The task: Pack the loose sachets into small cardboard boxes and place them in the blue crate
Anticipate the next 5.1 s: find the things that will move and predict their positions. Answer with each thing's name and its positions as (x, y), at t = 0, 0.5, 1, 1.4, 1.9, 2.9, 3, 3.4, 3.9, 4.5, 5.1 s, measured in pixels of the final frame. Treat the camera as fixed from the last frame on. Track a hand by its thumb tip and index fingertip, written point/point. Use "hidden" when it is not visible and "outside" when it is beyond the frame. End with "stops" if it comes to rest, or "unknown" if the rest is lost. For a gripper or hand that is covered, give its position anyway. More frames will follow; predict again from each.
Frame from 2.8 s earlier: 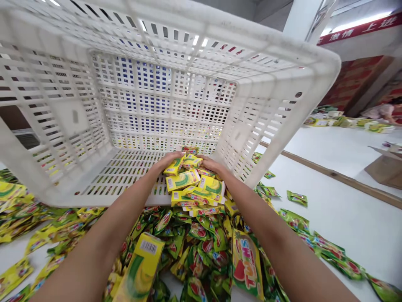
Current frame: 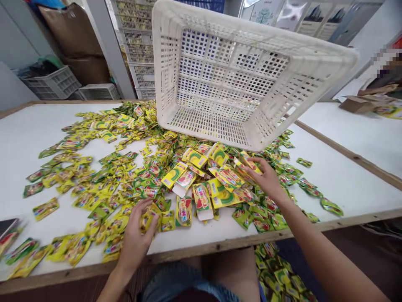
small yellow cardboard box: (249, 164) (149, 234) (123, 236) (123, 240) (140, 234) (155, 246) (158, 244) (171, 230) (174, 232) stops
handful of yellow-green sachets: hidden hidden (166, 226) (165, 225) (166, 218) (182, 217) (182, 212) (176, 213) (177, 219) (181, 217) hidden
left hand: (157, 216)/(154, 203) (158, 230)/(163, 210) (137, 231)/(140, 220) (135, 232)/(140, 222) (135, 218)/(146, 213) (169, 249)/(176, 230) (175, 245)/(177, 231) (183, 237)/(183, 223) (187, 234)/(187, 223) (187, 228)/(188, 229) (186, 230)/(185, 225)
right hand: (247, 167)/(249, 160) (175, 217)/(172, 210) (165, 211)/(166, 201) (164, 234)/(162, 222) (170, 222)/(168, 212) (179, 225)/(178, 220) (179, 218)/(181, 212) (177, 217)/(176, 210) (180, 215)/(179, 215) (182, 214)/(183, 212) (177, 224)/(178, 223)

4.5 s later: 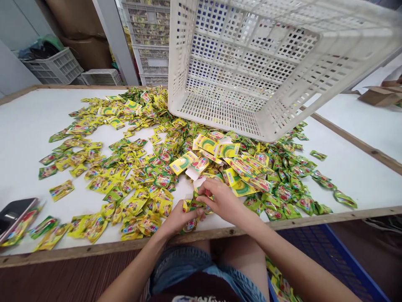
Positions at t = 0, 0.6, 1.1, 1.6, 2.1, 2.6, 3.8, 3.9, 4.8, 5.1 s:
small yellow cardboard box: (203, 189) (203, 189) (203, 189) (203, 189) (203, 189) (203, 189) (168, 199) (147, 202) (151, 217) (164, 216)
left hand: (205, 212)/(205, 213) (202, 214)/(200, 210) (197, 206)/(196, 203) (190, 208)/(193, 202) (186, 211)/(186, 206) (185, 211)/(188, 207) (171, 199)/(151, 185) (151, 199)/(132, 187) (158, 209)/(157, 202) (169, 210)/(168, 200)
right hand: (199, 198)/(201, 197) (194, 207)/(196, 206) (197, 200)/(198, 203) (193, 208)/(194, 214) (196, 211)/(192, 208) (192, 210)/(189, 207) (195, 198)/(189, 195) (175, 193)/(168, 186) (173, 205)/(176, 206) (178, 200)/(182, 199)

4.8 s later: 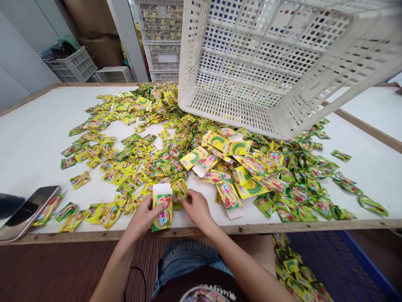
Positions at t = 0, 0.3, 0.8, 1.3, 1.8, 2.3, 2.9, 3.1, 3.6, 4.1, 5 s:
small yellow cardboard box: (162, 208) (174, 209) (194, 210) (199, 208) (198, 212) (203, 199) (205, 212) (206, 213) (205, 211) (208, 210) (309, 252)
handful of yellow-green sachets: (180, 190) (188, 194) (204, 195) (213, 184) (197, 196) hidden hidden hidden hidden hidden hidden
small yellow cardboard box: (229, 197) (229, 197) (229, 197) (229, 197) (229, 197) (229, 197) (229, 197) (229, 197) (229, 197) (229, 197) (234, 204)
left hand: (167, 202)/(166, 195) (178, 204)/(177, 193) (196, 204)/(192, 195) (206, 207)/(206, 205) (209, 205)/(210, 206) (203, 205)/(197, 193) (197, 207)/(199, 199) (199, 202)/(200, 196) (200, 201)/(201, 197) (198, 202)/(200, 199) (226, 202)/(243, 197)
right hand: (181, 199)/(184, 200) (187, 194)/(191, 194) (203, 197)/(205, 193) (215, 186)/(214, 180) (205, 195)/(195, 189) (208, 204)/(205, 198) (210, 205)/(207, 197) (210, 199)/(206, 198) (207, 200)/(204, 197) (210, 200)/(206, 199) (304, 237)/(296, 231)

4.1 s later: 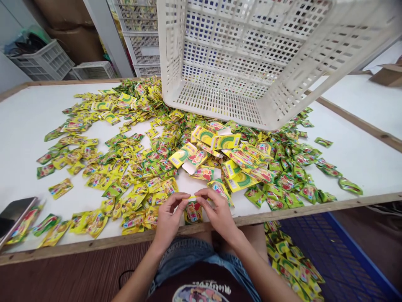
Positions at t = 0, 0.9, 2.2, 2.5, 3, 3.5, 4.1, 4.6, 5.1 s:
small yellow cardboard box: (193, 211) (294, 240) hidden hidden hidden hidden hidden hidden hidden
small yellow cardboard box: (221, 192) (223, 200) (156, 211) (158, 211) (163, 209) (166, 208) (187, 208) (187, 210) (189, 211)
handful of yellow-green sachets: hidden hidden (173, 186) (177, 187) (181, 186) (190, 184) (196, 179) (193, 192) (191, 194)
left hand: (187, 201)/(190, 198) (215, 198)/(232, 191) (165, 200)/(168, 193) (166, 203)/(169, 194) (172, 199)/(174, 193) (173, 198)/(178, 192) (199, 203)/(196, 201) (204, 206)/(200, 204) (203, 205)/(201, 198)
right hand: (199, 198)/(196, 197) (290, 226)/(283, 220) (177, 193)/(177, 185) (184, 191)/(182, 183) (185, 191)/(182, 179) (193, 179)/(192, 178) (197, 181)/(197, 173) (200, 186)/(196, 185) (194, 193)/(189, 188)

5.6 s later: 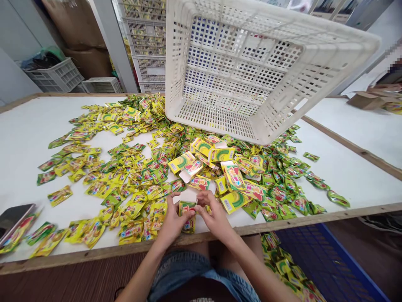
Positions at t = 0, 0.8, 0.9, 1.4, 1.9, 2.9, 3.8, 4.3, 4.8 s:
small yellow cardboard box: (187, 214) (186, 218) (186, 217) (210, 218) hidden hidden hidden hidden hidden
small yellow cardboard box: (202, 184) (202, 184) (202, 184) (202, 184) (207, 181) (184, 211) (185, 209) (189, 216) (191, 216)
handful of yellow-green sachets: hidden hidden hidden (207, 203) (207, 203) (206, 204) (211, 192) (197, 199) (193, 202)
left hand: (195, 210)/(184, 195) (185, 207)/(186, 203) (186, 205)/(186, 202) (188, 205)/(194, 200) (203, 189)/(202, 174) (189, 217)/(187, 217) (193, 213)/(191, 211) (203, 219)/(198, 218) (203, 213)/(201, 208)
right hand: (196, 206)/(194, 198) (190, 205)/(187, 204) (190, 203)/(188, 203) (220, 217)/(213, 214) (217, 214)/(211, 212) (198, 198)/(197, 200) (212, 191)/(212, 186) (198, 202)/(196, 194) (198, 202)/(195, 196)

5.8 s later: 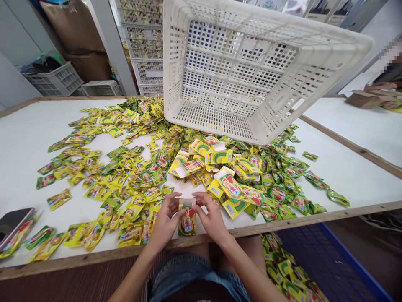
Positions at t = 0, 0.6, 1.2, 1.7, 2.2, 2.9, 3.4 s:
small yellow cardboard box: (187, 218) (186, 221) (287, 257) hidden hidden hidden hidden
small yellow cardboard box: (179, 164) (179, 164) (179, 164) (167, 159) (164, 169) (155, 185) (158, 181)
small yellow cardboard box: (189, 169) (189, 169) (189, 169) (177, 160) (181, 162) stops
green sachet: hidden hidden hidden hidden (184, 185) (193, 207) (182, 215)
left hand: (185, 209)/(185, 200) (183, 209)/(186, 206) (177, 172)/(172, 163) (167, 159)/(160, 157) (169, 169)/(164, 167) (189, 206)/(190, 207) (155, 187)/(154, 179)
right hand: (194, 205)/(190, 198) (190, 207)/(187, 207) (271, 233)/(268, 229) (186, 202)/(183, 200) (182, 189)/(184, 185) (196, 201)/(195, 201) (182, 212)/(182, 215)

